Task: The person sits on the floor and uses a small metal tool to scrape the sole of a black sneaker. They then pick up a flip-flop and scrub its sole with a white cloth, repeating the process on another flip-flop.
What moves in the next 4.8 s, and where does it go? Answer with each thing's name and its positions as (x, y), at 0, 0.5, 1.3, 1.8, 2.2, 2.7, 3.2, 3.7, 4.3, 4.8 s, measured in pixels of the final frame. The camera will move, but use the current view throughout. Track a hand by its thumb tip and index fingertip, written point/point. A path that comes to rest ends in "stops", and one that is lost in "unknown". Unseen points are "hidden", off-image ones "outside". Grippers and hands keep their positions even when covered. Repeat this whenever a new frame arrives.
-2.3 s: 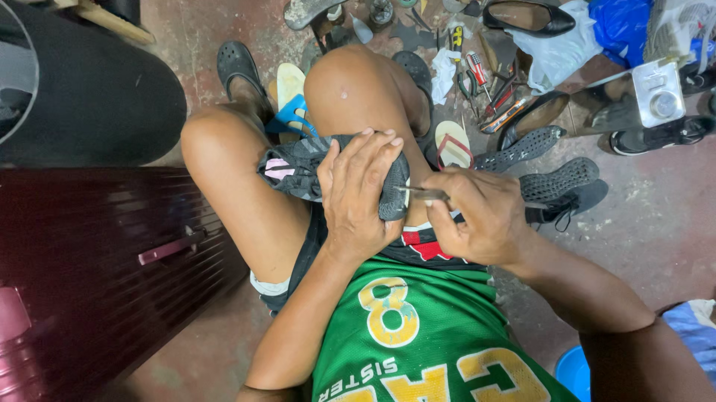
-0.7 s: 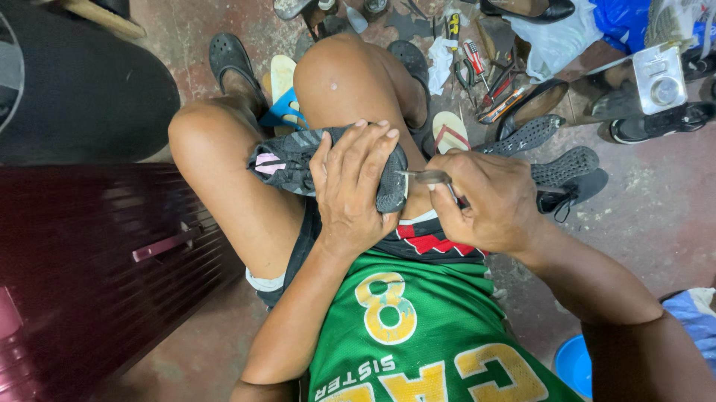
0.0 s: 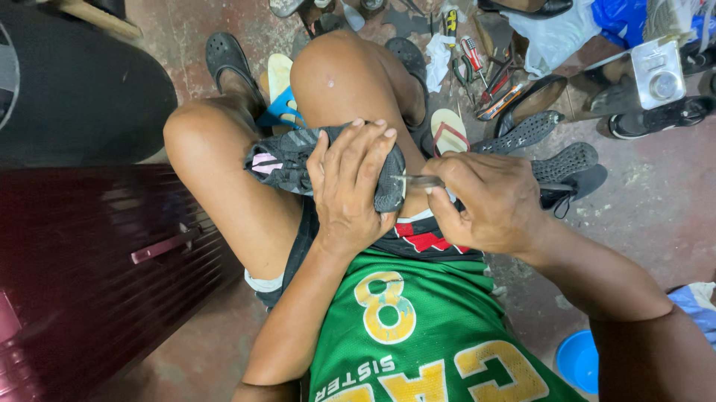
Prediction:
small metal scraping tool: (427, 181) (421, 195) (420, 181) (420, 173) (413, 181) (413, 179) (412, 180) (416, 178) (420, 171) (430, 163)
left hand: (395, 188)/(389, 131) (395, 184)/(387, 127) (388, 171)/(378, 123) (384, 170)/(375, 118) (388, 172)/(372, 118) (386, 170)/(375, 117) (384, 172)/(374, 116) (387, 171)/(377, 118) (392, 175)/(382, 122) (391, 174)/(381, 124)
right hand: (435, 187)/(434, 171) (430, 192)/(428, 177) (422, 183)/(422, 165) (417, 176)/(417, 159) (415, 180)/(415, 163) (418, 179)/(416, 162) (416, 182)/(414, 169) (418, 182)/(417, 165) (421, 179)/(420, 161) (428, 171)/(428, 154)

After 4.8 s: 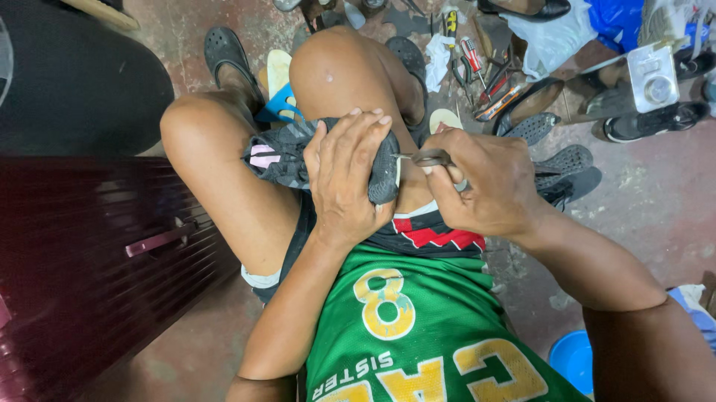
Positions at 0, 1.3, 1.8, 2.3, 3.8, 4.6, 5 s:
small metal scraping tool: (432, 159) (423, 170) (428, 164) (429, 167) (413, 172) (419, 151) (408, 174)
left hand: (391, 170)/(383, 119) (393, 174)/(387, 121) (394, 173)/(386, 115) (394, 167)/(386, 110) (390, 167)/(380, 110) stops
right hand: (429, 167)/(429, 149) (424, 178)/(425, 161) (428, 174)/(431, 159) (427, 175)/(425, 155) (414, 172)/(415, 155) (413, 158)/(415, 144) (411, 173)/(410, 158)

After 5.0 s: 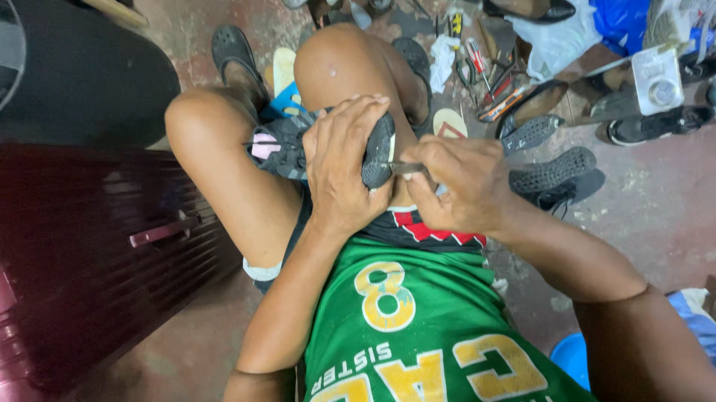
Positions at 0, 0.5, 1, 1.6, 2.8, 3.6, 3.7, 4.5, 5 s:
small metal scraping tool: (411, 168) (423, 157) (426, 151) (430, 147) (423, 168) (426, 159) (423, 166) (427, 150) (427, 142)
left hand: (390, 156)/(382, 100) (394, 161)/(388, 106) (394, 161)/(389, 104) (395, 166)/(389, 107) (405, 167)/(394, 109) (398, 161)/(390, 103) (399, 161)/(390, 101) (393, 159)/(384, 99) (394, 156)/(385, 96)
right hand: (414, 167)/(413, 151) (422, 168)/(425, 150) (425, 161)/(431, 147) (428, 153)/(431, 140) (426, 174)/(429, 159) (425, 166)/(429, 153) (424, 169)/(428, 156) (418, 158)/(423, 145) (419, 149)/(421, 138)

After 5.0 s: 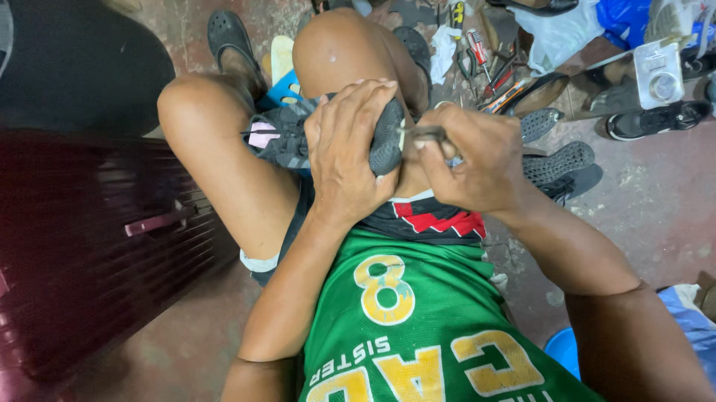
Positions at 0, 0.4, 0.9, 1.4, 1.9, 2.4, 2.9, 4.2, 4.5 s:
black sneaker with cream sole: (323, 134) (323, 136) (323, 139) (324, 137) (321, 136) (317, 136) (315, 136) (313, 88) (319, 101)
small metal scraping tool: (428, 133) (424, 155) (430, 140) (423, 162) (426, 144) (427, 137) (419, 132) (484, 192) (482, 196)
left hand: (395, 148)/(386, 86) (399, 154)/(392, 94) (398, 153)/(393, 98) (410, 157)/(395, 96) (391, 150)/(385, 94) (386, 147)/(379, 90) (378, 151)/(370, 89) (314, 55)/(305, 53) (320, 57)/(323, 82)
right hand: (420, 140)/(422, 129) (423, 155)/(426, 140) (428, 148)/(430, 133) (422, 166)/(425, 152) (418, 150)/(425, 137) (416, 144)/(417, 136) (404, 138)/(409, 126) (472, 154)/(475, 169) (473, 151)/(476, 162)

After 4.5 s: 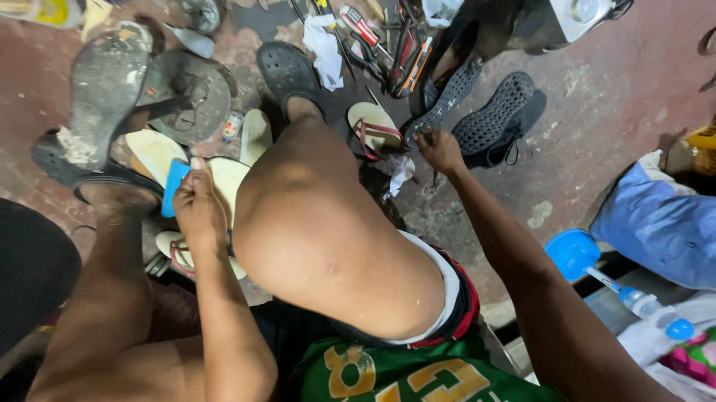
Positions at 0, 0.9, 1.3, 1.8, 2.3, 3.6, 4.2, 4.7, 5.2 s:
black sneaker with cream sole: (224, 192) (252, 131) (240, 106) stops
small white cloth: (399, 173) hidden hidden (351, 80) (327, 64) (338, 102) (341, 98) (343, 94) (321, 62)
small bottle with orange label: (233, 125) hidden hidden hidden hidden (243, 115) (236, 48) hidden hidden
grimy clear solvent bottle: (201, 15) (201, 15) (201, 15) (201, 15) (201, 15) (201, 15) (201, 15) (215, 6) outside
left hand: (193, 155)/(215, 175) (247, 66)/(239, 80) (279, 67)/(252, 50) (347, 61)/(351, 58) (320, 52)/(316, 42) (253, 109)/(240, 105) (245, 48)/(217, 29) unknown
right hand: (409, 131)/(417, 137) (387, 179)/(394, 165) (399, 168)/(407, 157) (364, 86)/(370, 80) (342, 62)/(338, 68) (331, 95)/(334, 97) (333, 87)/(335, 89) (343, 87)/(349, 86) (331, 54)/(334, 49)

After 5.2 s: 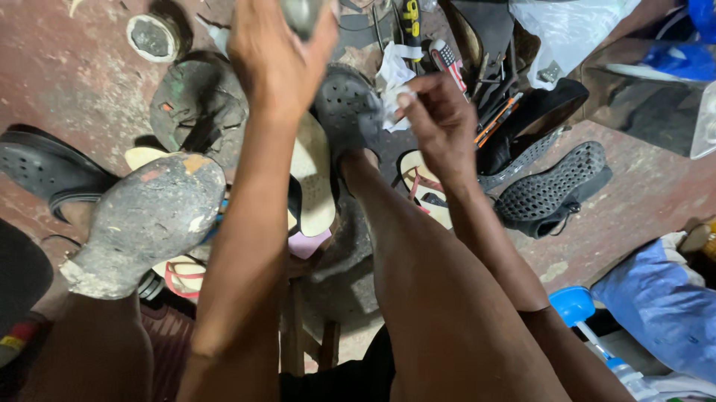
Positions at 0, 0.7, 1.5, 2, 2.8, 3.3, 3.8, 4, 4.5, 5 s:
black sneaker with cream sole: (312, 179) (312, 179) (312, 179) (309, 172) (305, 166) (324, 224) outside outside outside outside
small white cloth: (392, 105) (368, 90) (377, 65) (411, 121) (415, 155) (495, 194) outside (714, 386) outside outside
grimy clear solvent bottle: (300, 16) (359, 122) (356, 96) (323, 73) (256, 25) (256, 25) hidden hidden hidden hidden
left hand: (343, 6)/outside (371, 154)/(347, 104) (368, 116)/(340, 56) unknown
right hand: (405, 99)/(410, 92) (376, 88)/(378, 77) (390, 74)/(388, 62) (419, 125)/(416, 115) (430, 161)/(426, 156) (497, 199)/(493, 188) outside outside outside outside

